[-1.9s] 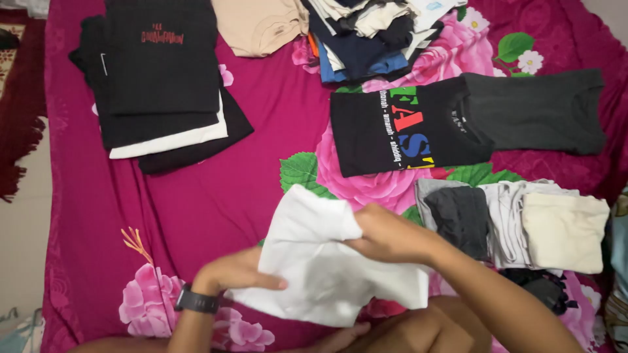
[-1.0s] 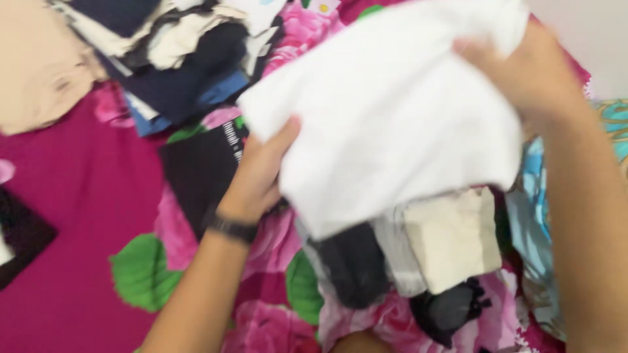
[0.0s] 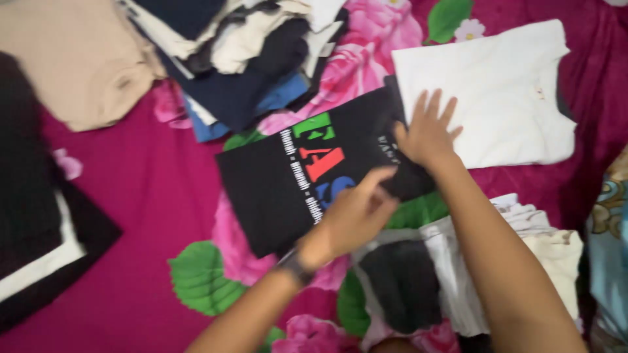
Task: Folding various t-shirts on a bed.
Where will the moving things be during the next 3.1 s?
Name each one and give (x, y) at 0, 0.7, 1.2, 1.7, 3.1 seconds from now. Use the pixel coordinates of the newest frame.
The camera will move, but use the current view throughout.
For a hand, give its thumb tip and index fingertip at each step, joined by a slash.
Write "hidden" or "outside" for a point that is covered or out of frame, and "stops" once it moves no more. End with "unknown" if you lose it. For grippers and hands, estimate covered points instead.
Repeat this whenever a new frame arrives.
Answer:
white folded t-shirt: (486, 95) (477, 107) stops
beige t-shirt: (83, 59) (83, 59) (83, 59) outside outside
left hand: (393, 205)/(392, 174) (182, 286)/(166, 252) (129, 108)/(97, 61) outside outside
right hand: (393, 132)/(423, 96) (453, 150)/(457, 125) (294, 169)/(308, 140) (298, 167)/(313, 140) outside

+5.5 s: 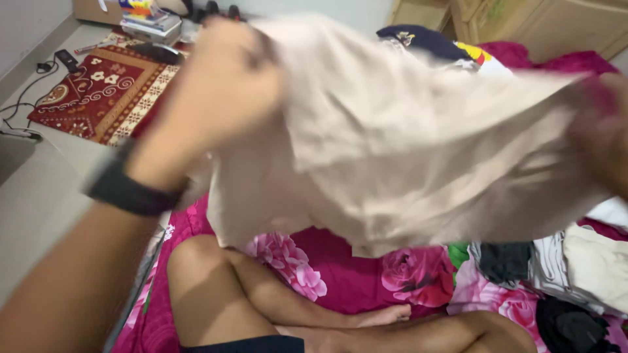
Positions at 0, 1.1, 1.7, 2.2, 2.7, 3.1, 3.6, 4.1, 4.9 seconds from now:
beige t-shirt: (402, 147) (400, 169) hidden hidden (470, 72) (344, 198) (317, 198) (342, 209) (353, 194)
left hand: (275, 76)/(281, 72) (219, 93)/(230, 80) unknown

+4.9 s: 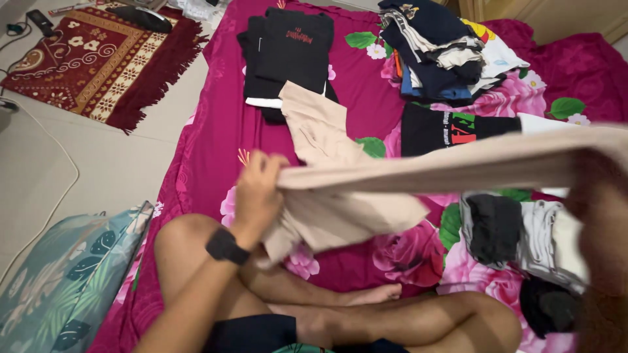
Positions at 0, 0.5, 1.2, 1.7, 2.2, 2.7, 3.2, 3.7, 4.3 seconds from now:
beige t-shirt: (358, 181) (412, 124) (351, 215) (351, 169) (338, 187) (337, 183) (340, 186) (339, 183) (337, 169)
left hand: (271, 184)/(286, 165) (220, 111)/(220, 90) (247, 115)/(244, 116) (260, 73)/(260, 73) (267, 227)/(275, 216) (213, 211)/(222, 210) (200, 220)/(207, 217) (212, 177)/(219, 172) (228, 165)/(229, 163)

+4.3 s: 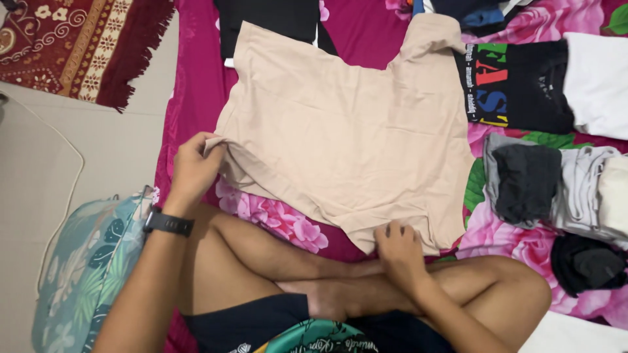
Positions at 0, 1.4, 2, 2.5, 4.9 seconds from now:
beige t-shirt: (348, 137) (341, 139) (342, 136) (353, 133) (518, 18)
left hand: (221, 147)/(223, 143) (217, 147)/(219, 142) (225, 179)/(223, 169) (230, 169)/(231, 164) (72, 19)/(89, 20)
right hand: (385, 242)/(387, 232) (431, 204)/(424, 181) (431, 211)/(441, 216) (448, 230)/(443, 232) (623, 148)/(581, 162)

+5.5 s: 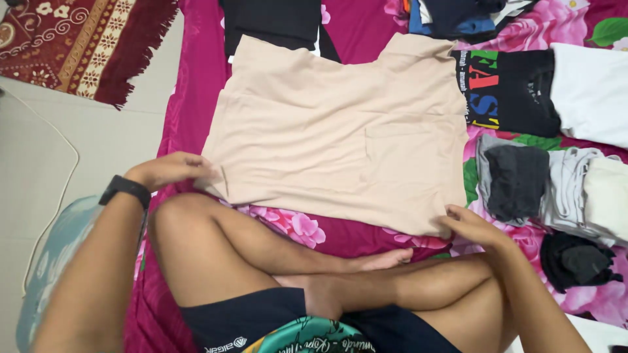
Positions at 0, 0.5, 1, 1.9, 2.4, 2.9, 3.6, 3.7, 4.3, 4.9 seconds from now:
left hand: (210, 174)/(217, 173) (222, 172)/(210, 162) (226, 159)/(208, 140) (215, 169)/(214, 151) (219, 157)/(220, 134) (224, 153)/(223, 132) (220, 176)/(206, 141) (219, 176)/(205, 142) (225, 156)/(211, 129) (222, 170)/(203, 138)
right hand: (440, 220)/(440, 219) (429, 184)/(437, 184) (429, 181)/(435, 184) (433, 220)/(427, 214) (433, 183)/(433, 179) (434, 178)/(432, 170) (425, 211)/(429, 192) (427, 214)/(429, 199) (426, 203)/(423, 196) (425, 211)/(430, 199)

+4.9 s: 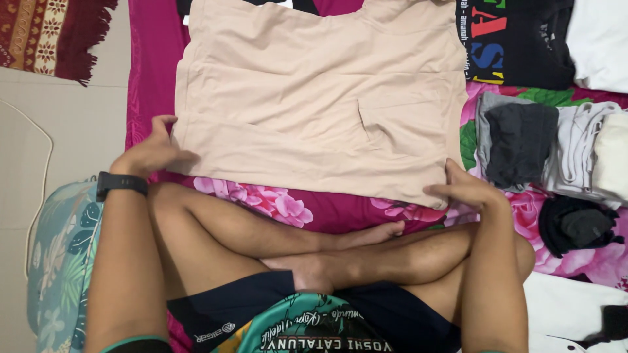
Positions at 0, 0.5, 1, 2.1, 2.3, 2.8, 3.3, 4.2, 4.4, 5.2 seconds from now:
beige t-shirt: (319, 101) (324, 101) (324, 104) (333, 111) (332, 111) (333, 108) (337, 103) (333, 102) (327, 102) (328, 103)
left hand: (196, 154)/(170, 117) (188, 158)/(165, 118) (189, 159)/(164, 123) (400, 101)/(395, 98) (393, 102)/(387, 89) (398, 94)/(397, 77) (396, 103)/(403, 87) (380, 156)/(378, 140) (376, 143)/(365, 122) (372, 164)/(371, 137)
right hand: (427, 186)/(434, 170) (439, 193)/(442, 169) (443, 202)/(441, 183) (439, 124)/(450, 110) (442, 126)/(457, 106) (442, 128)/(453, 109) (444, 125)/(457, 102) (438, 150)/(453, 126) (436, 146)/(455, 127) (440, 173)/(445, 128)

